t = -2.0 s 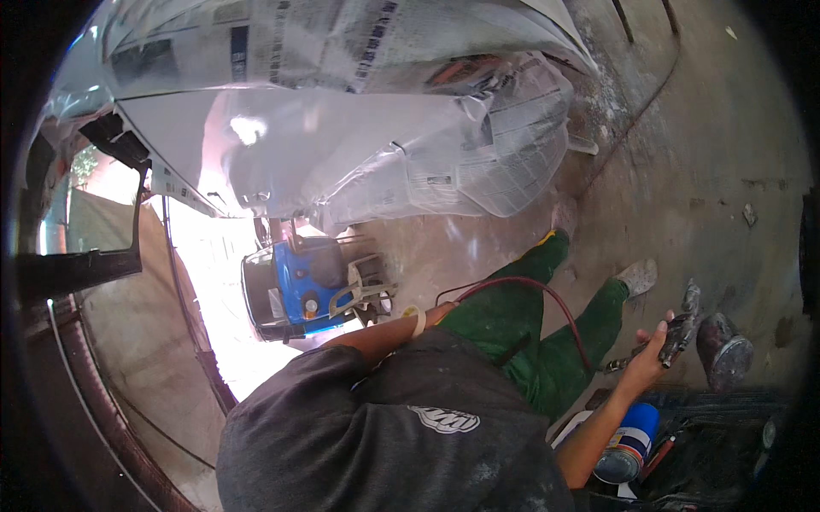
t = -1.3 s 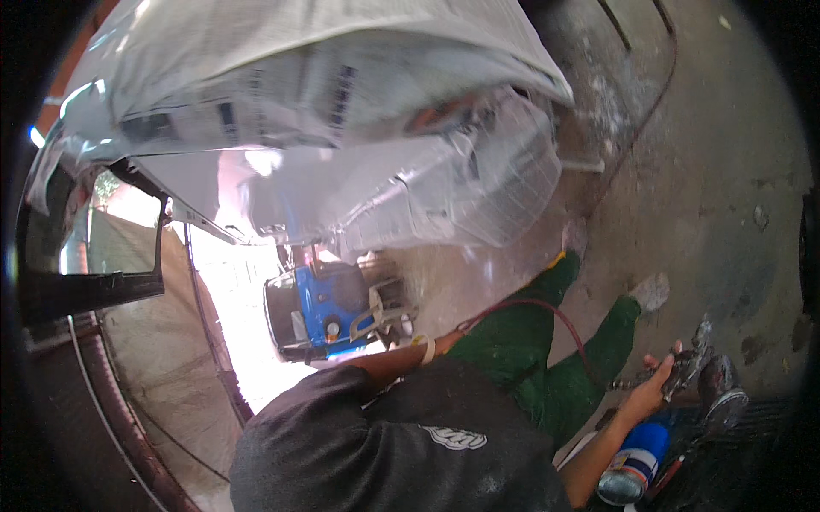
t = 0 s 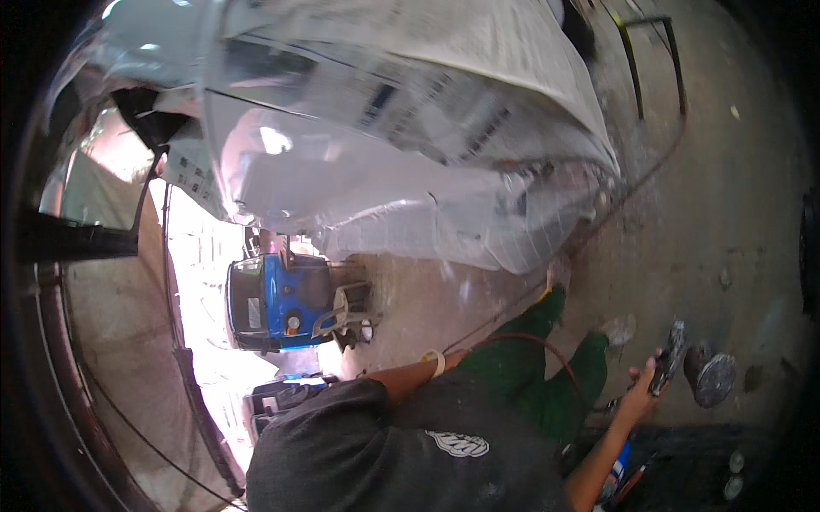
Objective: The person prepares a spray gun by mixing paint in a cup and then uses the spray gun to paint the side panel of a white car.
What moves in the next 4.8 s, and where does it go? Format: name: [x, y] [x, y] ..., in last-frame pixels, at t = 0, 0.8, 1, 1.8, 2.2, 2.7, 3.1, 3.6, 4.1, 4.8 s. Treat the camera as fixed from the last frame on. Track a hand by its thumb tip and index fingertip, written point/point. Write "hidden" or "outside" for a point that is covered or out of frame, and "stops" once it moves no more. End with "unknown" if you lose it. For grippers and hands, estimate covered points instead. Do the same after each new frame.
metal spray gun with paint cup: [670, 360] [578, 347] [579, 351] [599, 348] [609, 346] [615, 338] [603, 342] [525, 361] [484, 376] [405, 400]
red air hose: [528, 335] [487, 322] [483, 324] [487, 328] [493, 333] [497, 326] [502, 320] [467, 270] [425, 294] [357, 351]
round paint cup lid: [716, 379] [607, 365] [609, 370] [632, 370] [644, 363] [647, 359] [635, 374] [547, 399] [502, 406] [420, 438]
left hand: [471, 356]/[473, 355] [429, 344]/[426, 338] [416, 345]/[414, 339] [421, 360]/[423, 354] [429, 368]/[432, 359] [432, 370]/[437, 357] [444, 346]/[449, 337] [476, 374]/[497, 333] [457, 401]/[480, 364] [393, 416]/[414, 382]
right hand: [653, 361]/[661, 353] [567, 343]/[575, 341] [567, 346]/[571, 345] [588, 343]/[593, 340] [599, 338]/[602, 337] [602, 334]/[606, 332] [586, 341]/[595, 340] [506, 359]/[526, 353] [463, 391]/[479, 380] [398, 458]/[403, 461]

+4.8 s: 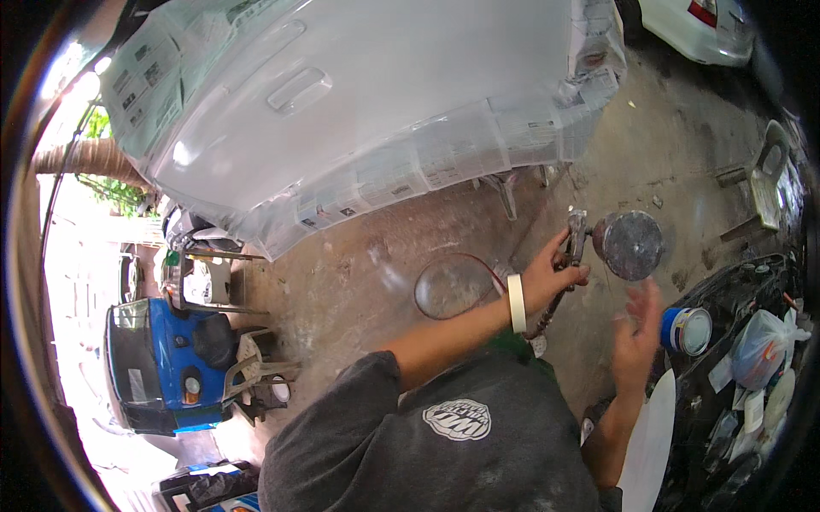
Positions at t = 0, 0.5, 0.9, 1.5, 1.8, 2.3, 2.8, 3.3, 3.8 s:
metal spray gun with paint cup: [575, 246] [449, 237] [348, 181] [337, 140] [383, 217] [410, 336] [185, 230] [244, 38] [186, 105]
red air hose: [451, 255] [377, 273] [339, 242] [317, 227] [330, 233] [381, 297] [455, 340] [373, 240] [358, 247]
round paint cup lid: [632, 244] [492, 205] [370, 139] [361, 118] [418, 233] [466, 352] [88, 205] outside [152, 74]
left hand: [579, 269]/[564, 231] [455, 267]/[439, 234] [347, 282]/[347, 264] [345, 290]/[350, 277] [351, 281]/[352, 250] [410, 360]/[433, 350] [376, 343]/[387, 330] [312, 322]/[321, 315] [306, 316]/[315, 310]
right hand: [616, 318]/[643, 277] [446, 275]/[452, 237] [340, 198]/[352, 174] [327, 153]/[342, 135] [364, 231]/[387, 207] [393, 341]/[414, 329] [179, 254]/[220, 226] [232, 56]/[267, 44] [182, 120]/[205, 111]

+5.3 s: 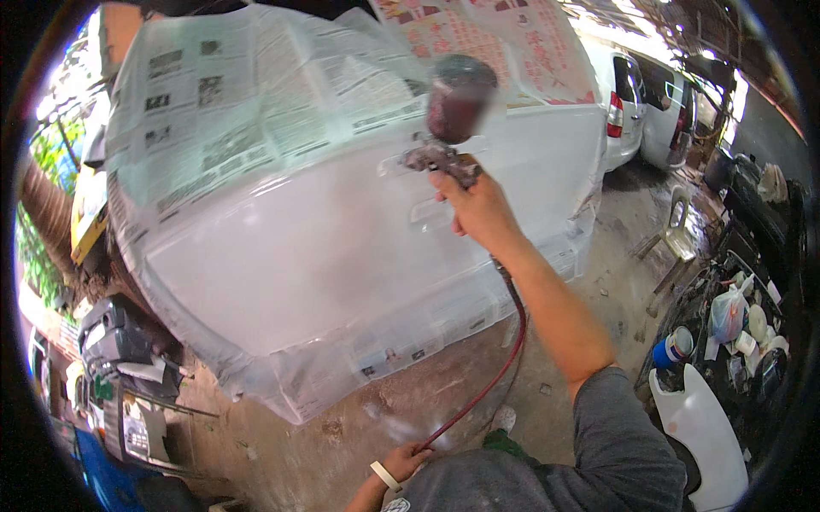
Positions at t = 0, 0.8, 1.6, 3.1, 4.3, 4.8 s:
metal spray gun with paint cup: [443, 156] [614, 121] [602, 329] hidden hidden hidden
red air hose: [500, 375] [602, 290] hidden hidden hidden hidden
round paint cup lid: [465, 74] [625, 87] [621, 307] hidden hidden hidden
left hand: [429, 453]/[430, 449] [547, 356]/[543, 355] [580, 365]/[568, 343] unknown
right hand: [435, 174]/[445, 177] [608, 125]/[610, 133] [596, 345]/[606, 326] unknown

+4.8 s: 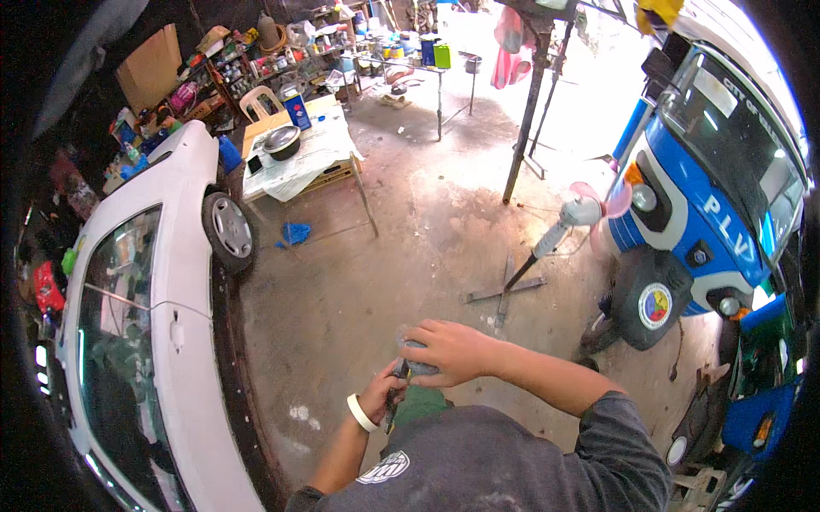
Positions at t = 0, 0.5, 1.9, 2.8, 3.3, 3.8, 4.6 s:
metal spray gun with paint cup: [400, 371] [387, 185] [359, 61] [354, 40] [358, 45] [375, 42] [379, 35]
round paint cup lid: [418, 351] [485, 191] [406, 74] [401, 65] stops
larger open tin can with blue and yellow label: hidden hidden [395, 47] [397, 46] [396, 41] [386, 17] [381, 9]
left hand: [404, 382]/[412, 360] [386, 190]/[386, 184] [360, 59]/[358, 62] [353, 39]/[356, 42] [355, 42]/[359, 46] [370, 40]/[375, 45] [373, 33]/[379, 39]
right hand: [419, 380]/[406, 351] [502, 180]/[480, 182] [413, 67]/[407, 72] [391, 60]/[408, 54] [390, 52]/[405, 48] [386, 30]/[396, 18] [385, 22]/[388, 7]

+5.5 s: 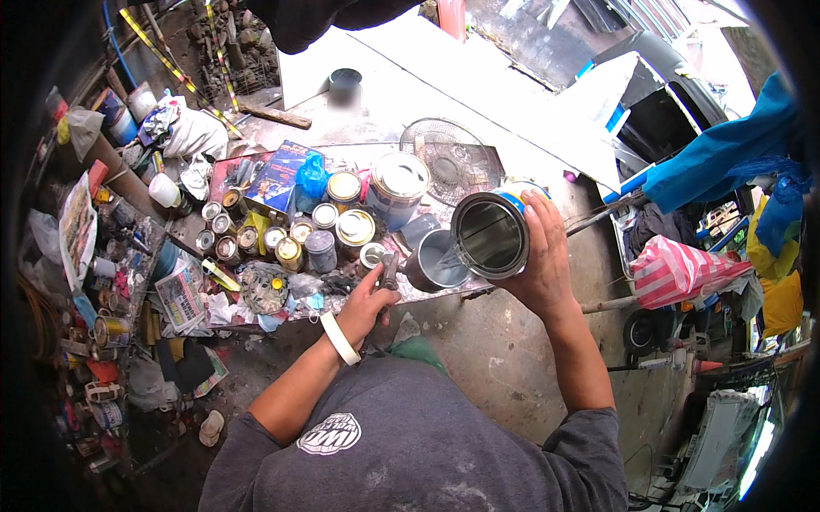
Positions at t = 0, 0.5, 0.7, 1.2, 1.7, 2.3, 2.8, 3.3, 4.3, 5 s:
metal spray gun with paint cup: [395, 270] [393, 272] [394, 272] [398, 268] [335, 284] [331, 332] [320, 332] [292, 329] [341, 287] [341, 285]
larger open tin can with blue and yellow label: [496, 233] [494, 236] [493, 236] [507, 217] [440, 232] [408, 245] stops
small open tin can with blue label: [373, 255] [373, 255] [373, 255] [373, 255] [373, 255] [373, 255] [373, 255] [371, 267] [417, 264] [423, 262]
left hand: [394, 294]/[384, 266] [393, 296]/[381, 267] [394, 297]/[382, 268] [395, 289]/[383, 267] [343, 303]/[341, 283] [338, 341]/[329, 321] [331, 343]/[323, 322] [297, 341]/[292, 315] [334, 310]/[334, 282] [338, 311]/[334, 280]
right hand: [486, 262]/[528, 209] [485, 264]/[526, 211] [485, 265]/[526, 210] [478, 253]/[537, 202] [418, 259]/[451, 227] [395, 272]/[423, 236] [378, 297]/[394, 265] [364, 281]/[385, 252] [418, 283]/[426, 235] [431, 280]/[417, 240]

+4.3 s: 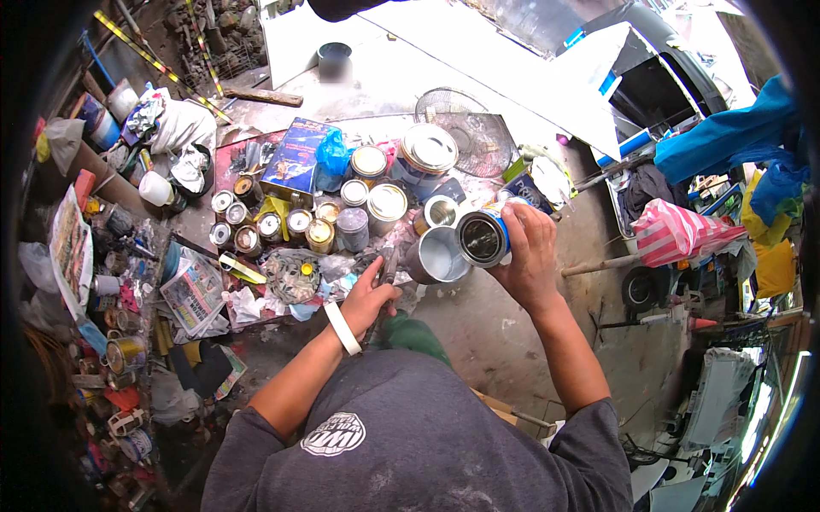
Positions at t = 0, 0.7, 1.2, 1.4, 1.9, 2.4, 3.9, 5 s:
metal spray gun with paint cup: [395, 265] [396, 263] [401, 261] [403, 261] [408, 260] [412, 256] [402, 254] [445, 257]
small open tin can with blue label: [491, 236] [496, 235] [502, 236] [503, 237] [506, 237] [506, 237] [431, 223] [431, 223]
flat metal mixing spatula: hidden hidden hidden hidden hidden hidden [568, 202] [630, 282]
left hand: [395, 290]/[382, 260] [401, 290]/[382, 258] [406, 287]/[387, 255] [408, 288]/[390, 256] [411, 287]/[391, 254] [415, 281]/[399, 253] [409, 271]/[407, 249] [449, 277]/[438, 245]
right hand: [484, 254]/[506, 209] [498, 250]/[499, 214] [505, 250]/[503, 215] [505, 251]/[504, 216] [506, 251]/[508, 215] [504, 256]/[519, 212] [563, 212]/[557, 216] [620, 266]/[618, 266]

